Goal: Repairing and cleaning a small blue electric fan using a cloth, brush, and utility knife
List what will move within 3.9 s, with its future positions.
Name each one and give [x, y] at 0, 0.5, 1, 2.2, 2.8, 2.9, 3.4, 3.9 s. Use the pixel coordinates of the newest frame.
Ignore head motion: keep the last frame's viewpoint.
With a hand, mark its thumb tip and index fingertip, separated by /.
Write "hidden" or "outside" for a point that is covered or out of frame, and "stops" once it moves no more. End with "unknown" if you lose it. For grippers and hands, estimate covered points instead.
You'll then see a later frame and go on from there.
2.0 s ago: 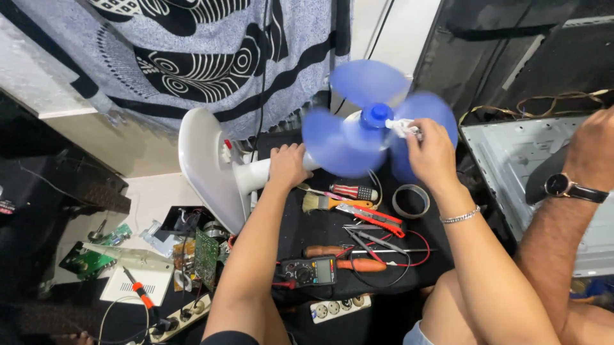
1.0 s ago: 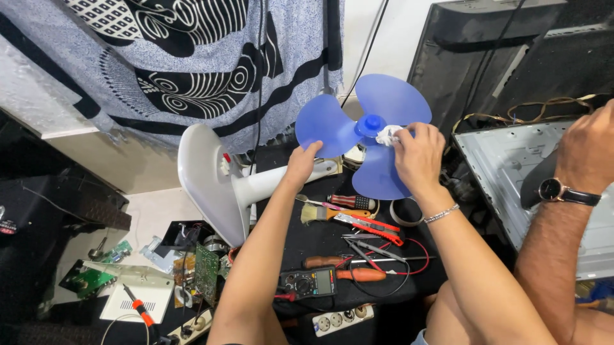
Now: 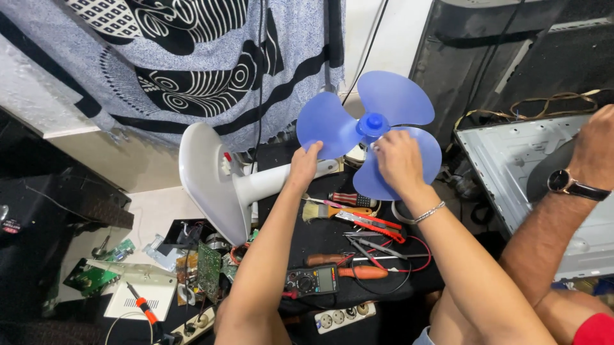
crumpled white cloth: [376, 145] [324, 161] [324, 158] [378, 141] [427, 145] [427, 143] hidden hidden
left hand: [325, 139]/[315, 145] [321, 141]/[317, 149] [318, 138]/[316, 147] [317, 132]/[314, 143] [316, 131]/[311, 140] [323, 131]/[314, 141] [355, 147]/[345, 149] [338, 149]/[331, 148]
right hand: [379, 151]/[377, 150] [327, 165]/[323, 160] [334, 165]/[325, 165] [380, 145]/[373, 137] [413, 142]/[412, 142] [413, 140]/[412, 142] [410, 143]/[419, 159] [419, 140]/[423, 155]

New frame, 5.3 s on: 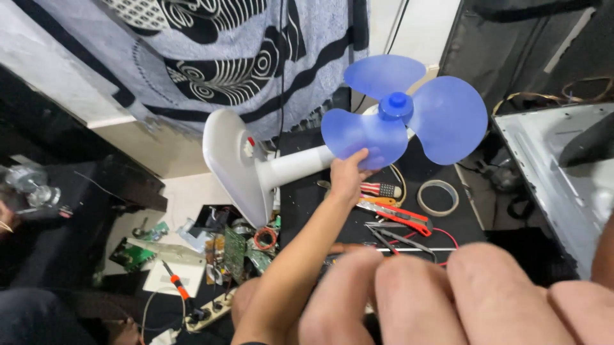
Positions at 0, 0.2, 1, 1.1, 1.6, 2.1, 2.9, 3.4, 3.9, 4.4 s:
white desk fan with blue blades: [395, 108] [394, 109] [391, 112] [391, 113] [398, 131] [397, 129] [396, 131] [394, 132] [394, 129] [390, 120]
crumpled white cloth: hidden hidden hidden [481, 138] [474, 197] [461, 138] [425, 138] [416, 149] [418, 142] [435, 143]
left hand: [368, 149]/[365, 143] [367, 150]/[365, 144] [351, 147]/[342, 142] [346, 142]/[340, 141] [401, 161]/[392, 157] [401, 163]/[391, 155] [403, 165]/[394, 154] [401, 166]/[392, 154] [402, 162]/[393, 151] [390, 153]/[387, 147]

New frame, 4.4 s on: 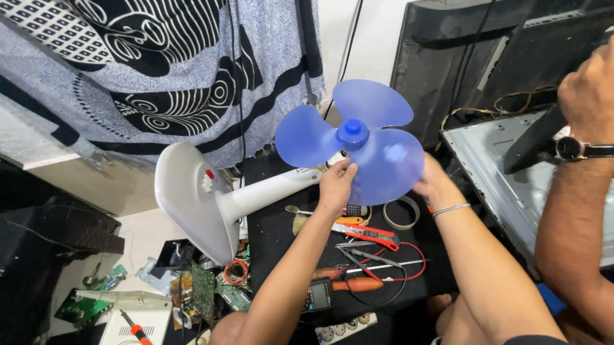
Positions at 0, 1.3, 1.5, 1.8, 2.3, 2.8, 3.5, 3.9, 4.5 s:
crumpled white cloth: [394, 153] [368, 203] [358, 222] [393, 162] [360, 175] [359, 176] [379, 167] [380, 159] [377, 134]
left hand: [355, 166]/[352, 161] [349, 165]/[354, 170] [348, 166]/[353, 168] [350, 164]/[357, 162] [349, 168]/[359, 165] [351, 170]/[359, 167] [345, 165]/[354, 160] [349, 166]/[357, 163] [355, 170]/[364, 167]
right hand: [400, 143]/[397, 143] [354, 194]/[355, 190] [356, 220]/[354, 219] [398, 163]/[397, 160] [370, 170]/[371, 172] [368, 174]/[367, 176] [380, 171]/[380, 162] [399, 155]/[393, 153] [361, 161]/[371, 140]

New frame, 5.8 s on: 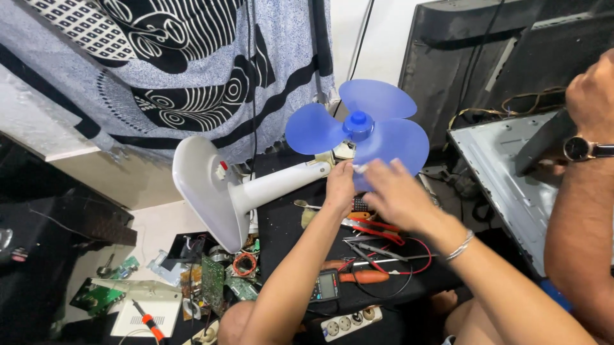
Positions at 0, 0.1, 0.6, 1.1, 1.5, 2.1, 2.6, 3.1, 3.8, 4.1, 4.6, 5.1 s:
white desk fan with blue blades: [358, 126] [358, 126] [355, 121] [357, 122] [357, 122] [358, 122] [355, 121] [380, 168] [390, 164] [376, 115] [364, 113] [355, 109]
crumpled white cloth: [361, 169] [392, 149] [383, 160] [380, 168] [379, 169] [386, 176] [387, 176] [422, 174] [439, 168] [421, 171] [381, 171] [404, 150]
left hand: [351, 164]/[357, 160] [354, 162]/[361, 158] [367, 163]/[365, 161] [370, 166]/[368, 173] [367, 166]/[365, 175] [365, 165]/[364, 176] [362, 164]/[360, 176] [371, 168]/[357, 180] [389, 167]/[392, 174] [392, 158]/[391, 168] [372, 157]/[372, 169] [368, 150]/[370, 167]
right hand: [367, 195]/[367, 173] [395, 167]/[394, 152] [416, 144]/[388, 146] [390, 158]/[386, 157] [386, 163]/[383, 162] [392, 174]/[391, 180] [398, 171]/[397, 178] [423, 163]/[423, 170] [437, 149]/[444, 157] [419, 155]/[427, 161] [386, 166]/[389, 176] [405, 138]/[403, 147]

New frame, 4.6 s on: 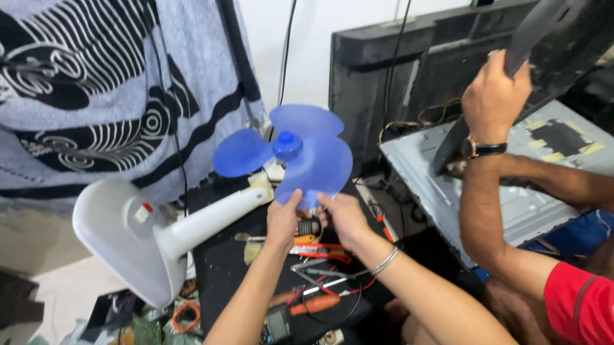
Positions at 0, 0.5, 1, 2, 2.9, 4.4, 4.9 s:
crumpled white cloth: [313, 200] [330, 178] [341, 163] [325, 152] [317, 166] [325, 160] [334, 157]
left hand: [300, 189]/[303, 201] [295, 183]/[300, 200] [297, 189]/[299, 200] [284, 193]/[280, 199] [304, 196]/[302, 195] [305, 195]/[305, 193] [301, 190]/[302, 190]
right hand: [317, 195]/[321, 204] [330, 167]/[329, 175] [335, 154]/[336, 150] [326, 152]/[325, 148] [316, 163]/[316, 163] [318, 162]/[317, 148] [343, 140]/[332, 146]

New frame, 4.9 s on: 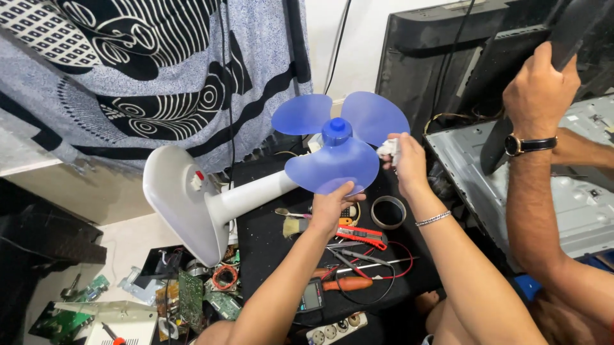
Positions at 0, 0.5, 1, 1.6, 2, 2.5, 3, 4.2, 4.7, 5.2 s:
crumpled white cloth: [389, 150] [375, 159] [377, 167] [383, 169] [382, 176] [379, 180] [411, 152] [407, 155] [369, 196] [398, 179]
left hand: [353, 181]/[353, 181] [352, 183]/[353, 182] [352, 182]/[354, 181] [361, 178]/[365, 178] [364, 180]/[366, 179] [362, 179]/[364, 179] [359, 181]/[363, 181] [329, 180]/[324, 177] [348, 180]/[344, 182] [349, 181]/[349, 183]
right hand: [401, 133]/[387, 138] [371, 153]/[374, 146] [372, 169]/[380, 158] [377, 164]/[395, 148] [375, 175]/[392, 153] [372, 179]/[392, 154] [408, 143]/[416, 134] [410, 143]/[408, 143] [362, 176]/[365, 181] [402, 168]/[398, 165]

